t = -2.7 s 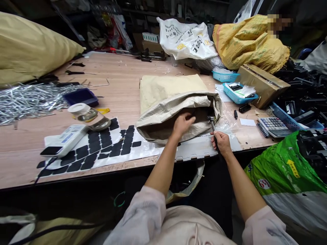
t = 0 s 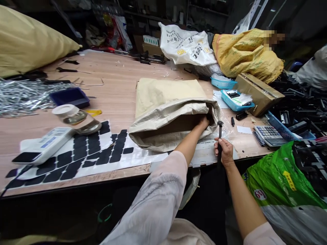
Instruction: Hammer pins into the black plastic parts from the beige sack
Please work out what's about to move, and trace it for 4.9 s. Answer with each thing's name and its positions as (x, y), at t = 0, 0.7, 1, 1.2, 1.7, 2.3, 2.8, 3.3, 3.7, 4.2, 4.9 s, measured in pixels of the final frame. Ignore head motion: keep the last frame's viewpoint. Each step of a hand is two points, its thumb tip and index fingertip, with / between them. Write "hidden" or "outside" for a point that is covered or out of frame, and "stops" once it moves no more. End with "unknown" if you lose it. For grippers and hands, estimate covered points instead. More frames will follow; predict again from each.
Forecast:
small black-handled hammer: (220, 145) (219, 144) (210, 153) (212, 153) (206, 153) (215, 144) (214, 142) (214, 143) (214, 143) (212, 153) (206, 154)
black plastic part: hidden (192, 144) (191, 145) (193, 144) (190, 145) (185, 166) hidden hidden hidden hidden hidden
left hand: (211, 119)/(212, 116) (190, 148)/(191, 145) (191, 147)/(192, 144) (191, 146)/(192, 143) (191, 147)/(192, 144) (185, 169)/(185, 166) (195, 116)/(194, 114) unknown
right hand: (218, 138)/(215, 139) (218, 139)/(215, 139) (210, 153)/(210, 159) (211, 153)/(209, 156) (205, 152)/(203, 154) (214, 137)/(211, 140) (213, 137)/(211, 140) (213, 136)/(211, 140) (213, 137)/(211, 140) (211, 155)/(209, 155) (205, 154)/(203, 154)

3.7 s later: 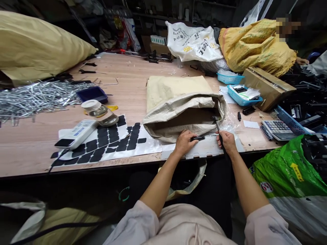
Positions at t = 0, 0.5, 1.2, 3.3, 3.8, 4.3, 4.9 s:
small black-handled hammer: (220, 135) (217, 144) (212, 145) (219, 136) stops
right hand: (218, 129)/(216, 132) (216, 145)/(214, 146) (211, 145)/(209, 145) (218, 132)/(216, 135) stops

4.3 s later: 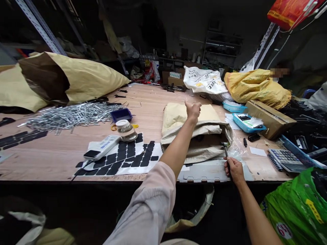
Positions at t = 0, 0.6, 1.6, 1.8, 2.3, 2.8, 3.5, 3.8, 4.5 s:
left hand: (201, 105)/(186, 101) (198, 103)/(185, 102) (194, 135)/(196, 130) (194, 135)/(196, 131) (197, 134)/(196, 132) (196, 133)/(195, 134) (198, 134)/(196, 135) stops

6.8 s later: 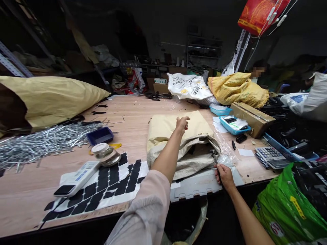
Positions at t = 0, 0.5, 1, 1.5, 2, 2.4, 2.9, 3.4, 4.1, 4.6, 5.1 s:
small black-handled hammer: (217, 169) (218, 169) (217, 168) (230, 158) (228, 160) (225, 159) (227, 166) (227, 165) (229, 163) stops
left hand: (192, 117)/(183, 115) (191, 121)/(181, 115) (185, 155)/(179, 146) (180, 156)/(179, 147) (183, 156)/(180, 147) (184, 156)/(181, 147) (184, 156)/(181, 147) (184, 156)/(181, 147) (183, 156)/(181, 147) (181, 154)/(181, 147) unknown
right hand: (216, 163)/(215, 167) (216, 163)/(215, 167) (215, 164)/(214, 168) (227, 156)/(226, 160) (226, 158)/(227, 155) (224, 157)/(225, 157) (223, 158)/(222, 160) (223, 155)/(225, 157) (227, 155)/(228, 155) stops

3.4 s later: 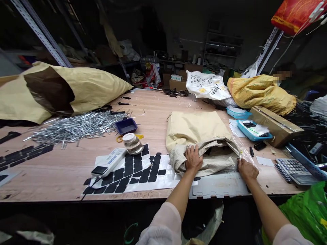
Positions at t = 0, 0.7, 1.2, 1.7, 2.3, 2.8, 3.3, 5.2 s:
beige woven sack: (201, 143) (201, 141) (201, 141) (201, 140) (202, 139) (198, 142) (203, 126) (201, 131)
right hand: (239, 159)/(241, 161) (244, 159)/(245, 160) (244, 160)/(245, 160) (244, 160)/(245, 160) (236, 151)/(236, 148) (207, 120)/(207, 123) (218, 102)/(215, 104) (210, 143)/(211, 141)

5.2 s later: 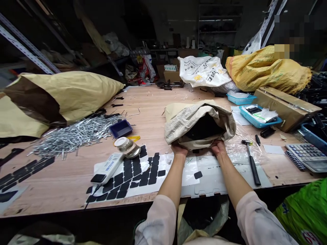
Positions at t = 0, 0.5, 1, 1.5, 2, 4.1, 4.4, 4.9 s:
black plastic part: hidden (199, 151) (198, 150) (197, 150) (214, 140) hidden hidden hidden
left hand: (176, 137)/(179, 130) (184, 132)/(185, 131) (185, 129)/(185, 127) (186, 135)/(184, 133) (177, 151)/(167, 150) (170, 120)/(164, 115) (219, 140)/(216, 136) (208, 126)/(210, 123)
right hand: (210, 137)/(211, 134) (209, 146)/(213, 148) (198, 152)/(201, 148) (197, 149)/(201, 148) (214, 143)/(215, 138) (220, 124)/(214, 114) (215, 115)/(213, 113) (216, 121)/(210, 108)

